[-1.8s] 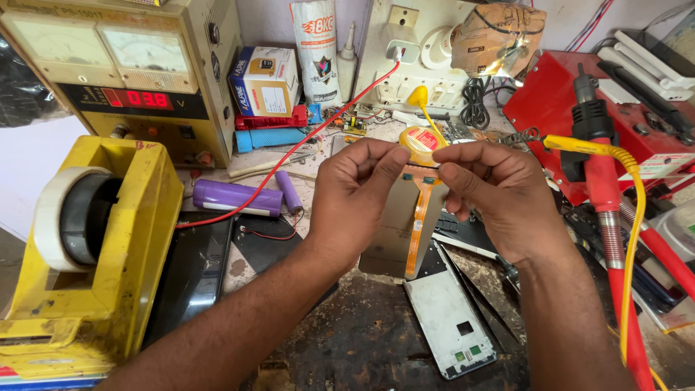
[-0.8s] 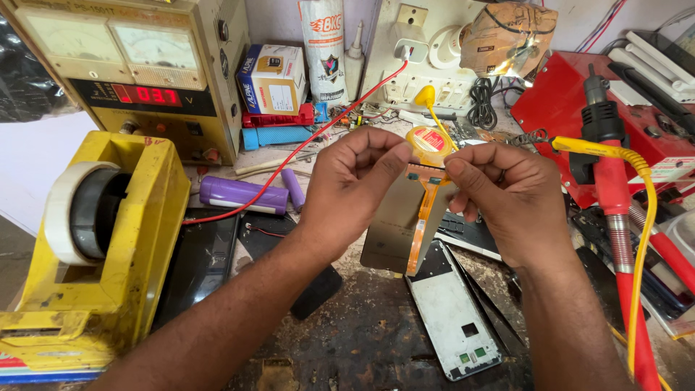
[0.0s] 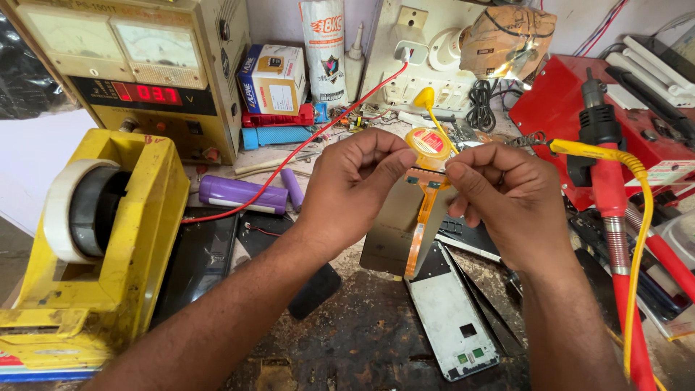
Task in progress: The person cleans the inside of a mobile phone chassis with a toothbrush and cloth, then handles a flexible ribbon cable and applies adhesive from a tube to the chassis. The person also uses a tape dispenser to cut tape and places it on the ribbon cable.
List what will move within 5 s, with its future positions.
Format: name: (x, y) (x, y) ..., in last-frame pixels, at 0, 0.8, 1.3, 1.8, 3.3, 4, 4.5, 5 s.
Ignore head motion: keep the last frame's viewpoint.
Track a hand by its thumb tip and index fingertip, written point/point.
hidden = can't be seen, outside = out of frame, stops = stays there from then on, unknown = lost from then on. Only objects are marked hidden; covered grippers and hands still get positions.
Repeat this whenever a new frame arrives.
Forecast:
left hand: (409, 160)/(411, 162) (406, 156)/(406, 162) (405, 158)/(407, 163) (404, 158)/(404, 164) (394, 163)/(390, 167) (390, 162)/(389, 165) (393, 162)/(391, 167) (396, 164)/(395, 163)
right hand: (456, 169)/(453, 167) (454, 169)/(452, 168) (454, 167)/(451, 169) (452, 171)/(450, 170) (444, 177)/(442, 173) (453, 174)/(440, 166) (438, 175)/(436, 171) (438, 176)/(438, 173)

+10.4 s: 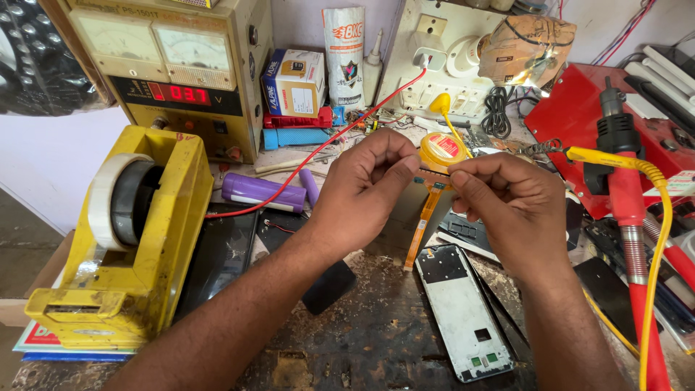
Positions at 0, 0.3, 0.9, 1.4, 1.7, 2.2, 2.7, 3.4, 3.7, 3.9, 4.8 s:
phone display panel with orange ribbon cable: (412, 219) (413, 218) (410, 218) (410, 218) (411, 236) (402, 242) (390, 242) (393, 237) (391, 241) (388, 242) (502, 185)
left hand: (412, 163)/(412, 165) (412, 163)/(413, 162) (410, 163)/(411, 162) (424, 190)/(429, 170) (434, 198)/(442, 188) (426, 190)/(433, 188) (419, 187)/(429, 182) (423, 174)/(418, 188) (414, 172)/(416, 190) (407, 167)/(416, 189) (394, 166)/(397, 172)
right hand: (460, 178)/(457, 171) (459, 177)/(458, 171) (448, 185)/(447, 166) (448, 188)/(448, 164) (450, 199)/(446, 165) (441, 207)/(435, 164) (431, 251)/(432, 166) (449, 170)/(451, 138) (431, 186)/(446, 142) (439, 189)/(448, 138) (557, 195)/(557, 177)

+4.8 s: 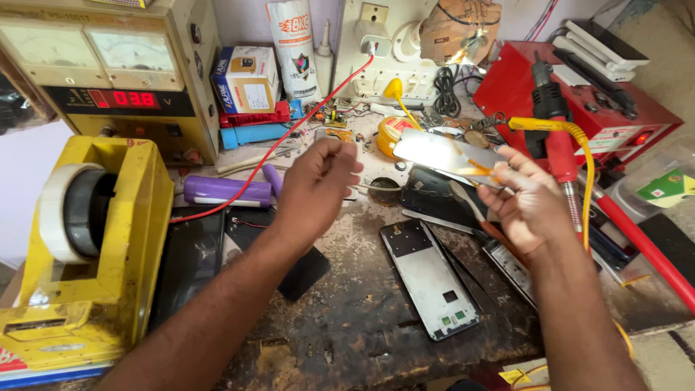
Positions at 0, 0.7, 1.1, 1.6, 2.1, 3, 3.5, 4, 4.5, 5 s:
phone display panel with orange ribbon cable: (451, 157) (358, 172) (347, 174) stops
black adhesive tube: (510, 272) (510, 272) (521, 266) (532, 261) (504, 235) (497, 230) (502, 235) (507, 237) (501, 237) (513, 249)
small black tube cap: hidden (492, 240) (495, 236) (498, 231) (430, 232) (425, 224) hidden hidden hidden hidden
left hand: (351, 151)/(356, 157) (402, 254)/(403, 250) (422, 288)/(423, 251) (429, 299)/(423, 264) (437, 253)/(448, 216) (428, 231)/(420, 230) (426, 227)/(410, 237) (361, 240)/(356, 219) (432, 254)/(419, 242) (376, 208)/(356, 215)
right hand: (503, 163)/(502, 147) (383, 179)/(397, 161) (433, 206)/(436, 188) (529, 278)/(538, 256) (550, 232)/(528, 223) (480, 230)/(466, 207) (482, 234)/(470, 214) (494, 227)/(475, 219) (509, 229)/(483, 221) (503, 235)/(496, 220)

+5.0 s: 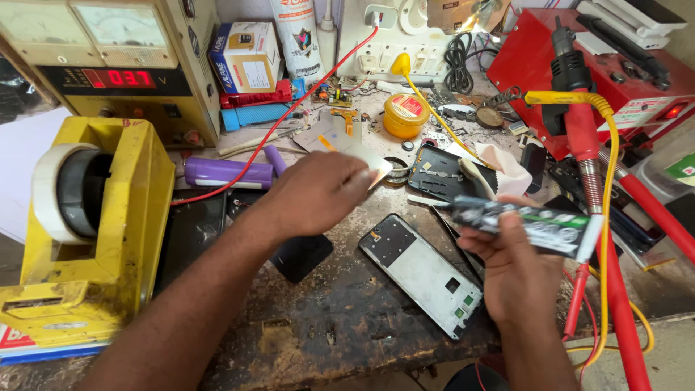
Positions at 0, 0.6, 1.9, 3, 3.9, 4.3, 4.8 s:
silver and black phone chassis: (421, 276) (421, 278) (397, 251) (432, 243) (438, 248) stops
black adhesive tube: (522, 226) (457, 236) (524, 230) (490, 220) (472, 213) stops
left hand: (376, 183)/(355, 191) (370, 273)/(401, 184) (400, 198)/(403, 189) (412, 221)/(416, 202) (416, 233)/(418, 223) stops
right hand: (512, 212)/(505, 196) (433, 236)/(434, 231) (502, 215)/(502, 194) (457, 217)/(468, 195) (455, 213)/(453, 208) stops

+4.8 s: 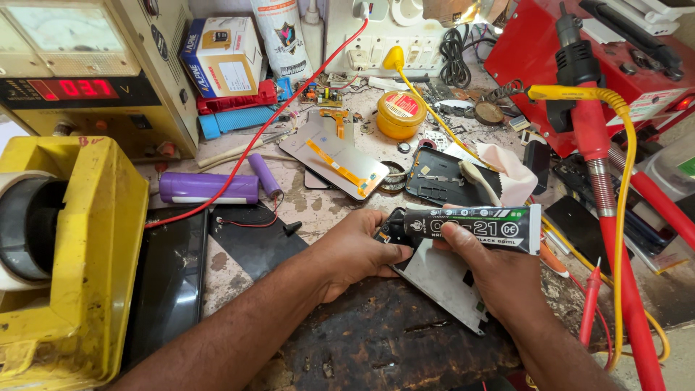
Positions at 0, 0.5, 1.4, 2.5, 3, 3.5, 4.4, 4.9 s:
silver and black phone chassis: (438, 272) (438, 270) (438, 270) (438, 268) (439, 268) (433, 249) (440, 261) (429, 308)
black adhesive tube: (471, 227) (473, 226) (475, 225) (480, 220) (482, 221) (534, 242) (538, 249) (567, 274)
left hand: (412, 250)/(416, 236) (412, 251)/(416, 235) (413, 251)/(416, 236) (411, 249)/(414, 233) (413, 248)/(414, 233) (406, 240)/(407, 217) (370, 176)/(444, 225) (417, 211)/(422, 260)
right hand: (452, 228)/(451, 216) (454, 225)/(455, 216) (455, 225)/(454, 214) (460, 218)/(461, 212) (461, 218)/(465, 203) (505, 232)/(516, 211) (498, 235)/(516, 209) (541, 263)/(539, 242)

